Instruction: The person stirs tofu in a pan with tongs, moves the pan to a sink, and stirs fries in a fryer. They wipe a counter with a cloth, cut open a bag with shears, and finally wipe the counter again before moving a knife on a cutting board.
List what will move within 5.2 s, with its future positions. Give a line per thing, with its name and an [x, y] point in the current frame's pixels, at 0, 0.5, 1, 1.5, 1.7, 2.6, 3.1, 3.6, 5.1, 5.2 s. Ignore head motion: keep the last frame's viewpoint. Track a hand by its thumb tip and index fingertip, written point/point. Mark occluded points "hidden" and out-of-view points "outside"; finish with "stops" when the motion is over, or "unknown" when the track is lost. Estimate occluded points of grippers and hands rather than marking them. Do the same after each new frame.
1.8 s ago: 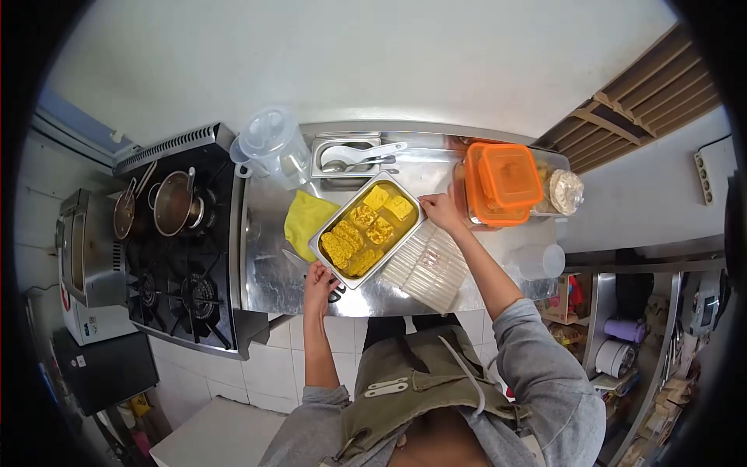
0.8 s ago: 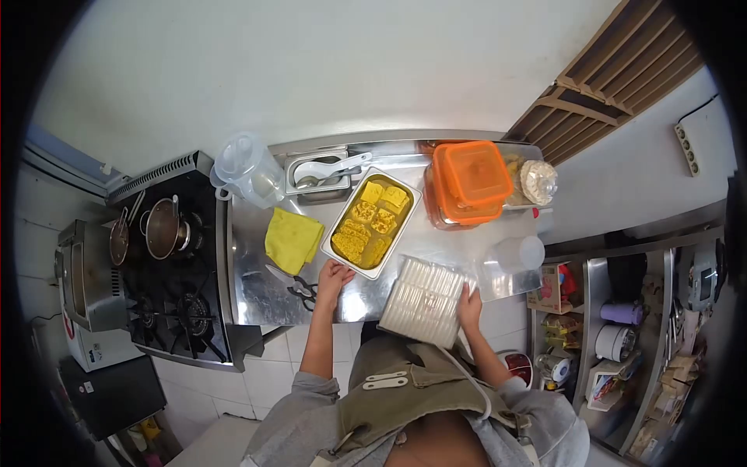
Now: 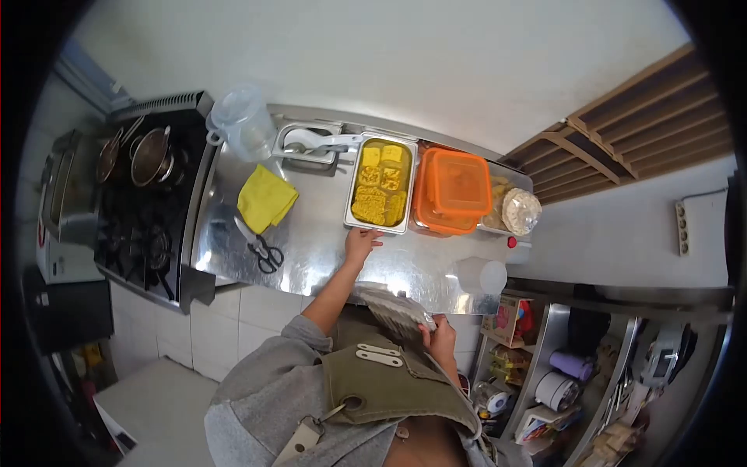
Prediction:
clear plastic pack of white rolls: [397, 311] [383, 294] [225, 377] [212, 422] [208, 406] [171, 345] [154, 352] [162, 360] [176, 339] [181, 336]
black-handled kitchen shears: [258, 246] [258, 246] [248, 250] [213, 313] [199, 354] [182, 305] [171, 323] [174, 326] [207, 322] [217, 319]
yellow cleaning cloth: [266, 197] [266, 197] [266, 197] [266, 197] [266, 197] [257, 268] [217, 265] [287, 187] [392, 266] [416, 267]
left hand: [374, 228]/[375, 231] [323, 281]/[346, 275] [216, 343]/[225, 346] [187, 374]/[197, 378] [194, 350]/[200, 341] [182, 314]/[186, 307] [171, 326]/[176, 320] [175, 329]/[180, 323] [206, 327]/[212, 324] [217, 325]/[224, 323]
right hand: [419, 325]/[432, 319] [414, 278]/[423, 275] [257, 278]/[262, 252] [220, 337]/[223, 315] [216, 371]/[200, 349] [244, 284]/[233, 264] [202, 277]/[198, 257] [266, 176]/[282, 162] [381, 255]/[395, 240] [408, 255]/[424, 244]

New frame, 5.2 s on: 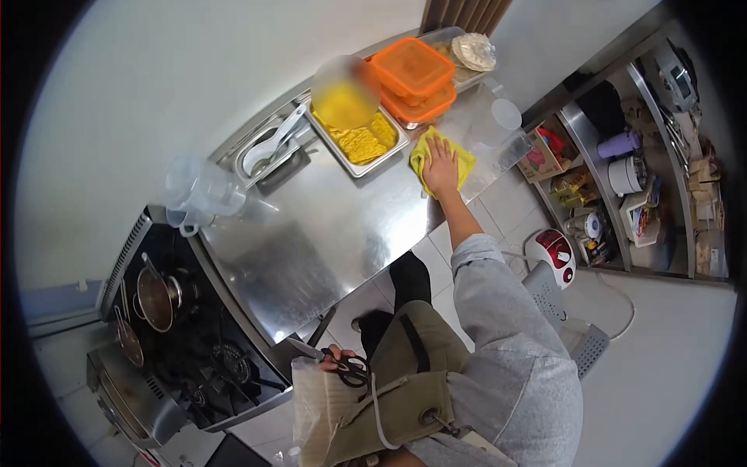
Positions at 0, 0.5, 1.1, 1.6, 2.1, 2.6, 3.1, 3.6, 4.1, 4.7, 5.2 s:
clear plastic pack of white rolls: [317, 409] [368, 320] [404, 279] [399, 292] [400, 319] [386, 337] [365, 374] [347, 446] [331, 420] [332, 398] [385, 349]
black-handled kitchen shears: [331, 362] [397, 275] [429, 230] [419, 245] [416, 264] [406, 277] [383, 311] [332, 402] [331, 394] [292, 350] [319, 283]
yellow cleaning cloth: [441, 162] [397, 207] [397, 207] [397, 207] [422, 185] [407, 231] [482, 134] [266, 288] [355, 291] [270, 305] [270, 305]
small clear plastic tub: [500, 120] [500, 100] [500, 84] [502, 89] [502, 75] [502, 75] hidden hidden hidden hidden hidden
left hand: [337, 368]/[341, 360] [392, 272]/[397, 263] [418, 223]/[421, 214] [411, 244]/[414, 235] [413, 272]/[415, 262] [399, 291]/[402, 281] [381, 318]/[383, 307] [339, 402]/[338, 394] [307, 385]/[304, 376] [315, 359]/[316, 348] [314, 276]/[323, 274]
right hand: [427, 157]/[430, 138] [463, 117]/[487, 95] [500, 93]/[515, 81] [508, 83]/[513, 80] [416, 189]/[407, 167] [406, 237]/[393, 217] [474, 127]/[479, 112] [258, 308]/[241, 295] [359, 295]/[338, 298] [331, 385]/[300, 365] [415, 338]/[403, 321]

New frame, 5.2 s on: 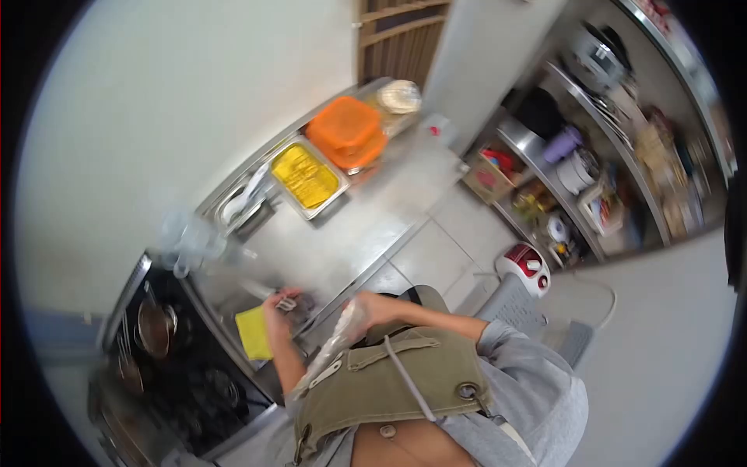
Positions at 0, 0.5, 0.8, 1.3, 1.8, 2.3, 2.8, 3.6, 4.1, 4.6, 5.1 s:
clear plastic pack of white rolls: [333, 347] [421, 310] [488, 324] [509, 336] hidden hidden hidden hidden hidden hidden hidden
black-handled kitchen shears: [284, 304] [249, 321] [245, 324] [262, 323] [282, 320] [304, 317] [369, 447] outside outside outside hidden
left hand: [279, 298]/[286, 296] [251, 318]/[258, 321] [246, 319]/[250, 320] [275, 263]/[274, 265] unknown
right hand: [356, 336]/[346, 324] [431, 314]/[437, 307] [506, 325]/[508, 326] [515, 343]/[511, 345] unknown

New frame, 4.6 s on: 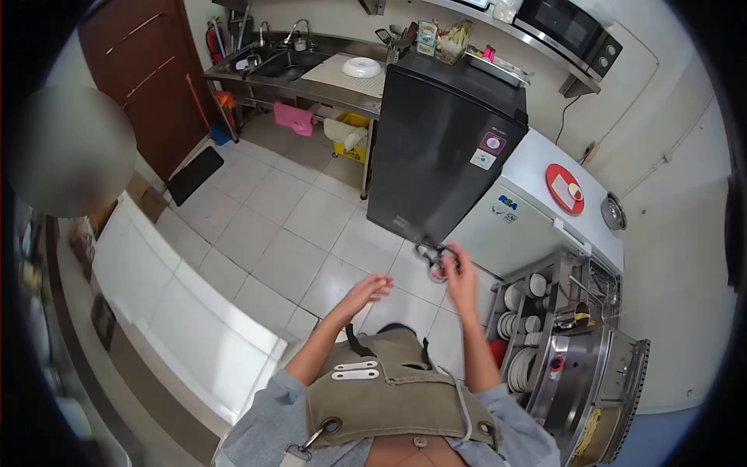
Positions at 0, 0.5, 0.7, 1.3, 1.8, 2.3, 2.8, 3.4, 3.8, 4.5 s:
black-handled kitchen shears: [434, 257] [479, 57] [466, 36] [484, 34] [472, 35] [460, 40] [462, 47] [462, 47] hidden hidden
left hand: [382, 282]/[390, 281] [367, 75]/[370, 70] [396, 30]/[396, 25] [427, 29]/[429, 28] [426, 40]/[427, 40] [427, 35]/[424, 35] [418, 30]/[421, 21] [328, 136]/[319, 129] [279, 165]/[265, 161] [185, 259]/[178, 268]
right hand: [446, 259]/[448, 246] [489, 49]/[489, 44] [474, 25]/[474, 21] [487, 18]/[487, 17] [474, 18]/[475, 17] [461, 24]/[461, 24] [462, 39]/[468, 26] [402, 60]/[401, 53] [310, 81]/[303, 77] [174, 148]/[170, 150]

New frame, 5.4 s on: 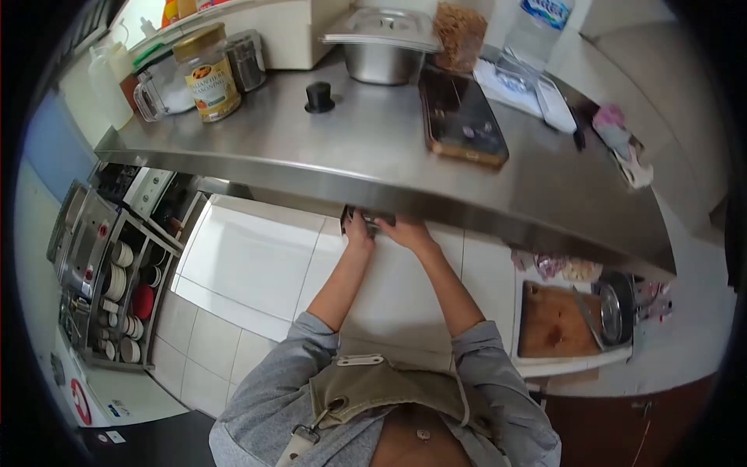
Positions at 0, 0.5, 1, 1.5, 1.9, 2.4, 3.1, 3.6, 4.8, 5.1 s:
lidded container with orange valve: [366, 219] [347, 258] [323, 308] [273, 347] [341, 420] outside outside hidden hidden hidden
small green packet: hidden hidden [425, 271] [334, 194] [325, 220] stops
bin with black liner: [463, 341] [463, 341] [463, 341] [463, 341] [463, 341] [463, 341] [463, 341] [463, 341] [467, 374] [468, 381]
left hand: [359, 204]/[359, 201] [363, 226]/[370, 226] [284, 321]/[301, 315] [237, 369]/[251, 356] [303, 403]/[309, 386] outside outside outside/[502, 449] [473, 360]/[474, 355] [469, 382]/[468, 380]
right hand: [383, 217]/[393, 197] [444, 227]/[447, 220] [440, 268]/[430, 259] [354, 194]/[364, 186] [399, 433]/[382, 406] outside unknown

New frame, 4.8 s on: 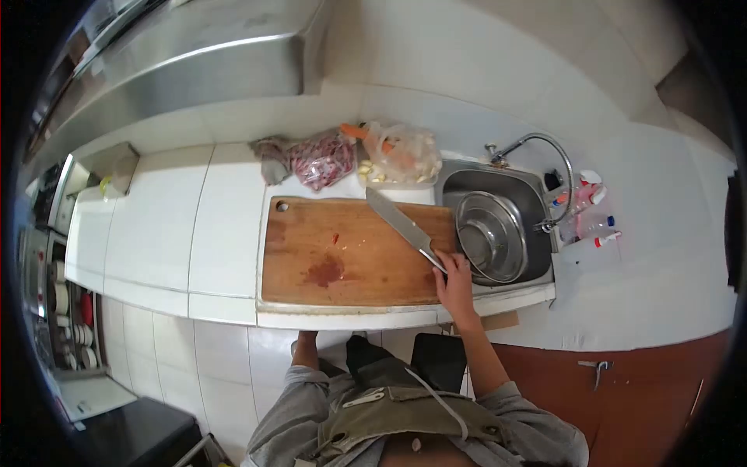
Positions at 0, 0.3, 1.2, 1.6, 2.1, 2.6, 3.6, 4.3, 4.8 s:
bin with black liner: [317, 325] [319, 331] [311, 337] [315, 339] [314, 340] [315, 342] [305, 342] [298, 338] [307, 335]
small gray rag: [272, 158] [272, 158] [358, 197] [337, 228] [358, 245] [375, 320] [310, 308] [281, 342] [221, 277]
left hand: [304, 305]/[309, 299] [305, 331]/[308, 328] [302, 356]/[306, 356] [306, 360]/[310, 359] [308, 369]/[308, 364] [308, 374]/[315, 375] [301, 376]/[306, 375] [302, 377]/[306, 375] [321, 385]/[317, 374]
right hand: [438, 270]/[439, 253] [418, 245]/[420, 229] [351, 198]/[354, 182] [350, 249]/[331, 236] [369, 274]/[355, 267] [377, 344]/[365, 336] [319, 326]/[298, 322] [288, 353]/[273, 351] [234, 296]/[212, 287]

